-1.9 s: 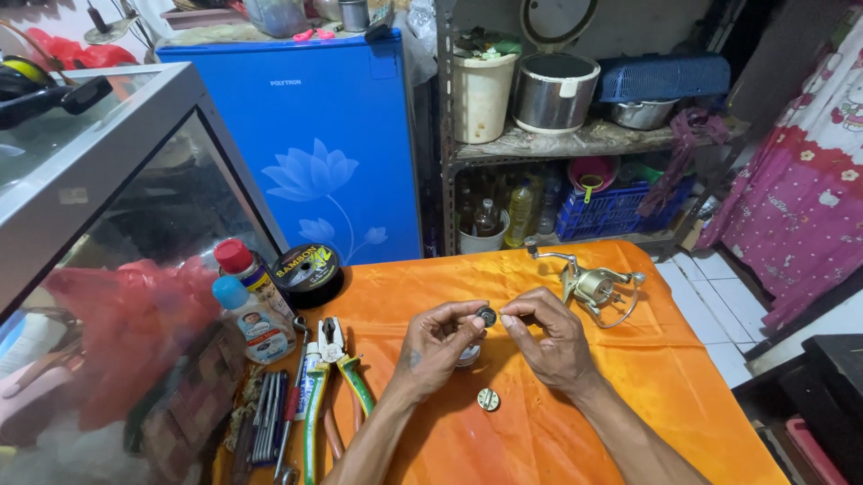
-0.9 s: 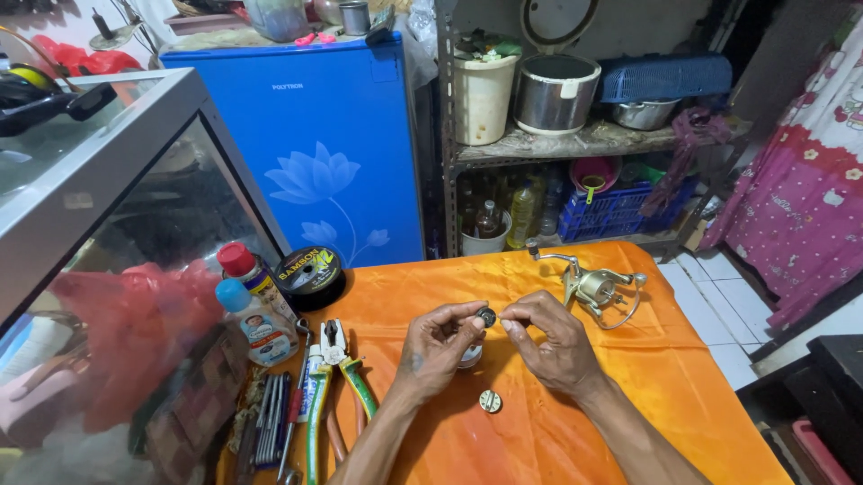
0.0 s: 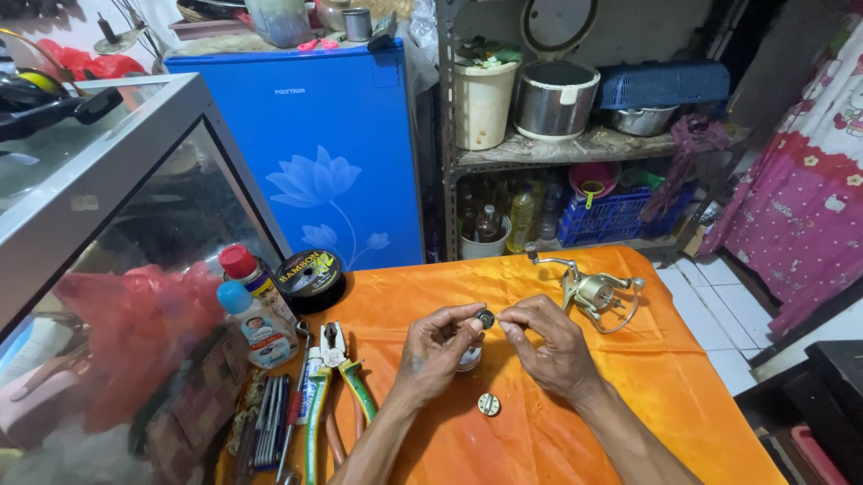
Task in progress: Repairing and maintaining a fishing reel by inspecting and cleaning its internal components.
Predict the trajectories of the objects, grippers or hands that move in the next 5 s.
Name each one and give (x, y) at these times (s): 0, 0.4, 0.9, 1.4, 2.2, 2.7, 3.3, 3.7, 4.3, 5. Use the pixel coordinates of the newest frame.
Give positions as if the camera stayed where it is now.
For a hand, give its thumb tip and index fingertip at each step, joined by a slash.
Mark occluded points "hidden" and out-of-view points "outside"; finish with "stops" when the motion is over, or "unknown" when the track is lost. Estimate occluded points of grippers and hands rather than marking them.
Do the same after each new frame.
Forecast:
left hand: (480, 324)/(485, 307) (478, 324)/(483, 305) (480, 325)/(484, 303) (481, 327)/(485, 305) (477, 324)/(483, 313) (488, 331)/(493, 326) stops
right hand: (506, 326)/(500, 319) (501, 324)/(496, 319) (503, 323)/(502, 316) (504, 324)/(501, 317) (507, 325)/(506, 319) (515, 317)/(515, 311) (513, 321)/(507, 300) (519, 312)/(519, 301) (523, 306)/(521, 291) (528, 307)/(524, 295)

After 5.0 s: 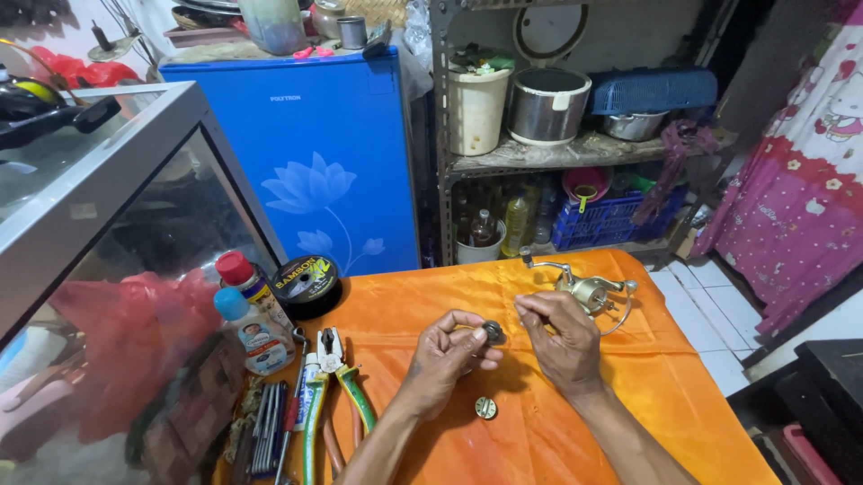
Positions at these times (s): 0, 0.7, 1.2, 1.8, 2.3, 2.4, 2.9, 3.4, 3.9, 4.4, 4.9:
left hand: (484, 333)/(485, 327) (483, 329)/(485, 310) (488, 336)/(490, 313) stops
right hand: (523, 310)/(518, 299) (510, 323)/(509, 318) (510, 326)/(506, 321) (511, 327)/(509, 323) (508, 329)/(504, 323) (508, 329)/(504, 323) (511, 329)/(507, 325) (505, 331)/(502, 326) (505, 334)/(501, 326) (505, 335)/(498, 328) (508, 330)/(507, 327)

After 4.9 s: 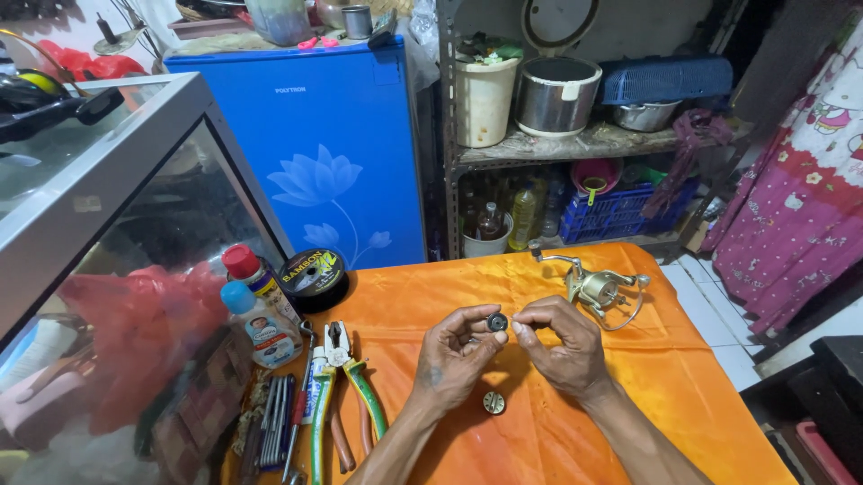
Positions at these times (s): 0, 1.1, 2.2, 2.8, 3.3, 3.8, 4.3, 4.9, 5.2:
small round black reel part: (498, 322) (495, 320) (495, 321) (495, 323) (497, 323) (493, 322) (505, 333) (516, 344) (550, 387)
left hand: (504, 336)/(500, 311) (503, 336)/(494, 311) (502, 336)/(492, 314) (503, 338)/(492, 314) (503, 337)/(492, 314) (500, 335)/(490, 315) (507, 347)/(505, 321) (521, 360)/(518, 334) (546, 403)/(554, 375)
right hand: (517, 325)/(517, 322) (515, 326)/(515, 323) (514, 323)/(510, 320) (511, 323)/(510, 321) (511, 324)/(509, 319) (519, 319)/(517, 318) (512, 327)/(510, 322) (526, 306)/(526, 300) (525, 303)/(521, 293)

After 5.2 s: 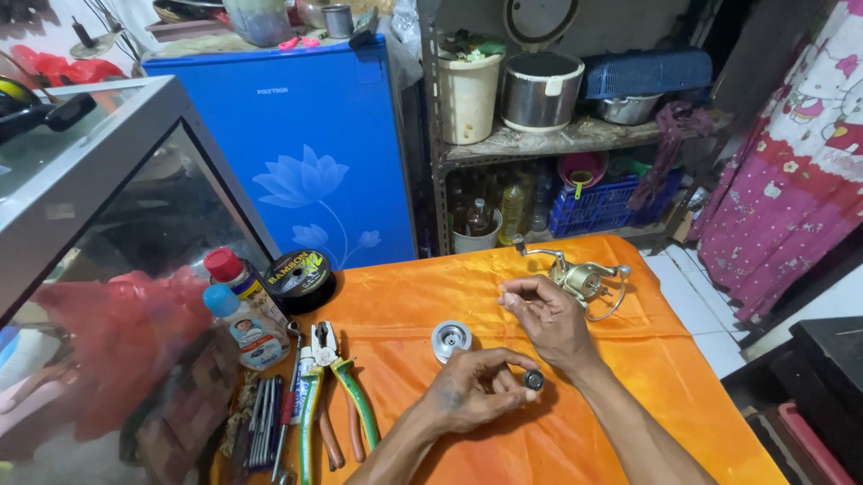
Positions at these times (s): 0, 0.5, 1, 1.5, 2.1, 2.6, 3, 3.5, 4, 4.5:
small round black reel part: (534, 380) (559, 412) (545, 415) (472, 309) (479, 318) stops
left hand: (530, 395)/(538, 368) (554, 429)/(565, 399) (530, 430)/(553, 406) (479, 324)/(471, 299) (489, 331)/(477, 304) (486, 330)/(477, 302) (483, 335)/(474, 306) (485, 332)/(481, 305) (482, 331)/(482, 308) (480, 323)/(478, 301)
right hand: (509, 299)/(505, 288) (502, 301)/(498, 292) (501, 302)/(497, 294) (501, 314)/(498, 311) (495, 316)/(492, 312) (494, 317)/(491, 312) (494, 318)/(490, 314) stops

